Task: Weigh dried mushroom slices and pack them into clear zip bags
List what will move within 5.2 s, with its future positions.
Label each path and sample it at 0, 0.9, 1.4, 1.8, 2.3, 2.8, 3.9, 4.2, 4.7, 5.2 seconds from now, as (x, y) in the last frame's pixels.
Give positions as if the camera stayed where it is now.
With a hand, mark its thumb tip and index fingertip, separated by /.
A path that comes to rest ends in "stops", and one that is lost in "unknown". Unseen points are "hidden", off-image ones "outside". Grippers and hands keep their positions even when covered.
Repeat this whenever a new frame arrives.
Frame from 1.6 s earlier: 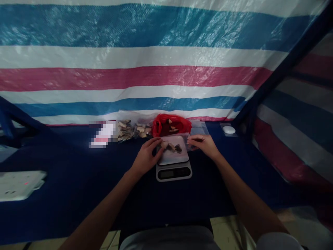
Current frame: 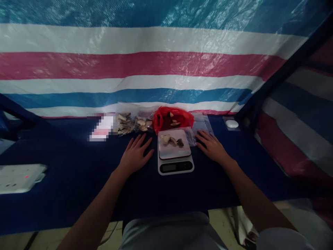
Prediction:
left hand: (152, 150)/(151, 139) (152, 148)/(152, 138) (164, 143)/(166, 134) (164, 144)/(166, 135) (166, 132)/(168, 124) (173, 123)/(173, 125) (168, 124)/(168, 127) (166, 126)/(165, 128) (164, 126)/(163, 128) (163, 126)/(162, 127)
right hand: (197, 143)/(193, 135) (198, 141)/(194, 133) (192, 137)/(191, 133) (189, 141)/(188, 137) (187, 132)/(184, 129) (182, 122)/(179, 119) (182, 122)/(181, 126) stops

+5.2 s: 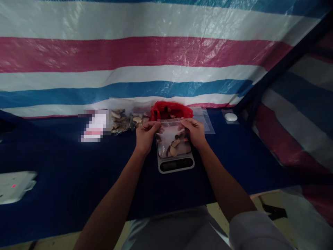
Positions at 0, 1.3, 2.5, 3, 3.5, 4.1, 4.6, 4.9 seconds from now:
clear zip bag of mushroom slices: (173, 140) (173, 142) (172, 145) (172, 146) (173, 147) (173, 147) stops
left hand: (161, 124)/(160, 125) (166, 126)/(164, 128) (168, 129)/(167, 129) (168, 129)/(167, 129) (170, 131)/(169, 131) (170, 131)/(169, 131) (169, 130)/(169, 133) (168, 127)/(167, 132)
right hand: (181, 120)/(180, 124) (178, 124)/(178, 131) (176, 126)/(175, 129) (176, 126)/(175, 129) (175, 128)/(174, 130) (175, 127)/(175, 128) stops

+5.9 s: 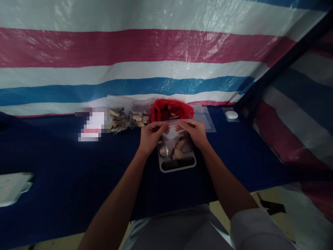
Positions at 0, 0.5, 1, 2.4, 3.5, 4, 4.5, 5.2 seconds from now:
clear zip bag of mushroom slices: (174, 142) (174, 142) (174, 137) (135, 112) (130, 114) (140, 115) stops
left hand: (168, 125)/(168, 127) (169, 125)/(168, 125) (165, 122)/(165, 124) (123, 119)/(126, 115) (123, 115)/(126, 111) (142, 128)/(143, 122) (148, 142)/(147, 131) (149, 143)/(148, 132)
right hand: (178, 122)/(177, 123) (177, 123)/(176, 123) (181, 119)/(180, 119) (143, 101)/(142, 96) (129, 114)/(131, 110) (177, 126)/(173, 122) (193, 139)/(190, 131) (193, 139)/(190, 132)

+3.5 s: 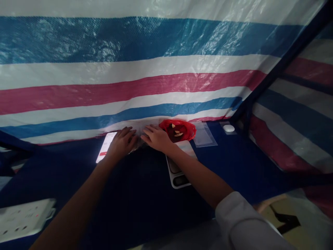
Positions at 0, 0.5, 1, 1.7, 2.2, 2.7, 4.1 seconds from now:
clear zip bag of mushroom slices: (142, 135) (148, 132) stops
empty clear zip bag: hidden hidden (206, 135) (206, 135) (206, 135) (204, 134) (182, 147)
left hand: (136, 137)/(137, 132) (155, 148)/(155, 142) (159, 160)/(156, 149) (160, 160)/(158, 150) (159, 158)/(157, 149) (160, 159)/(158, 150) (170, 136)/(172, 136)
right hand: (142, 136)/(143, 131) (184, 143)/(180, 139) (199, 153)/(195, 146) (199, 153)/(195, 146) (199, 142)/(196, 136) (199, 139)/(196, 139) (185, 139)/(184, 137)

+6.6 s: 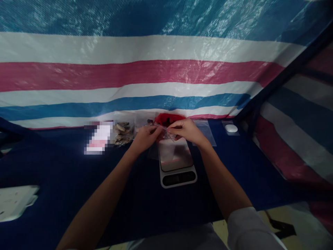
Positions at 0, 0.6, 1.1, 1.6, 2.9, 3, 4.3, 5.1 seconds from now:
empty clear zip bag: (162, 142) (165, 142) (166, 141) (168, 141) (168, 148) (167, 148) (168, 146) (162, 139)
left hand: (164, 128)/(164, 136) (167, 129)/(164, 139) (167, 130)/(165, 136) (164, 133)/(162, 135) (168, 139)/(165, 144) (164, 139)/(159, 145) (172, 149)/(169, 130) (167, 138)/(165, 123)
right hand: (167, 132)/(166, 132) (164, 135)/(164, 136) (168, 134)/(167, 136) (171, 130)/(172, 131) (167, 137)/(164, 137) (168, 137)/(167, 139) (170, 139)/(170, 139) (170, 126)/(166, 122)

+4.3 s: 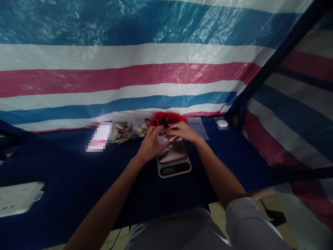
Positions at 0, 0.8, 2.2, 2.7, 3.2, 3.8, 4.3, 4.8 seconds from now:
empty clear zip bag: (164, 141) (157, 135) (155, 134) (158, 136) (157, 140) (156, 135) stops
pinch of dried mushroom slices: hidden hidden hidden (162, 119) (158, 128) hidden hidden hidden
left hand: (168, 143)/(164, 126) (163, 134)/(160, 121) (160, 132)/(158, 120) (163, 133)/(161, 120) stops
right hand: (165, 134)/(165, 135) (165, 124)/(161, 121) (163, 121)/(160, 120) (162, 121)/(161, 120) (158, 131)/(155, 131) (172, 123)/(167, 122) (169, 129)/(166, 128) (168, 127)/(167, 128)

